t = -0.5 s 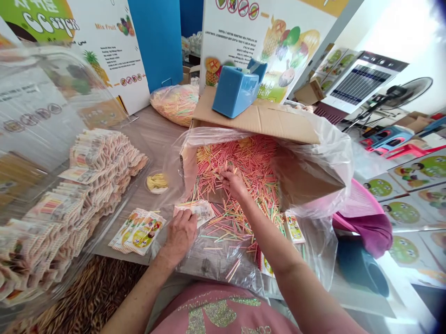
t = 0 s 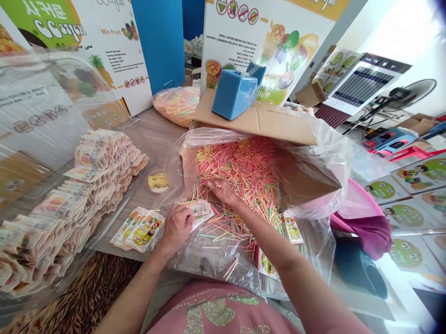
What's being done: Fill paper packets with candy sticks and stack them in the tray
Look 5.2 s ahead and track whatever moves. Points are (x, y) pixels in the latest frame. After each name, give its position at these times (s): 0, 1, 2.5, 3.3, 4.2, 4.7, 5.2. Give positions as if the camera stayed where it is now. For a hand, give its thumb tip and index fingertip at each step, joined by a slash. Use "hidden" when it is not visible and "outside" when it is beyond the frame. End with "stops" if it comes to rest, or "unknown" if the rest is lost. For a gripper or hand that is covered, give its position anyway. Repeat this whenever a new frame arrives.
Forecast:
printed paper candy packet: (199, 211) (194, 205) (218, 195) (185, 226) (152, 227) stops
small bunch of candy sticks: (213, 183) hidden (225, 187) hidden hidden hidden hidden
small bunch of candy sticks: hidden hidden hidden hidden hidden (238, 155) (231, 162)
left hand: (190, 214)/(192, 221) (193, 213)/(191, 213) (224, 199)/(220, 199) (180, 225)/(181, 224) (200, 224)/(201, 218) (192, 222)/(199, 218) (194, 218)/(199, 217)

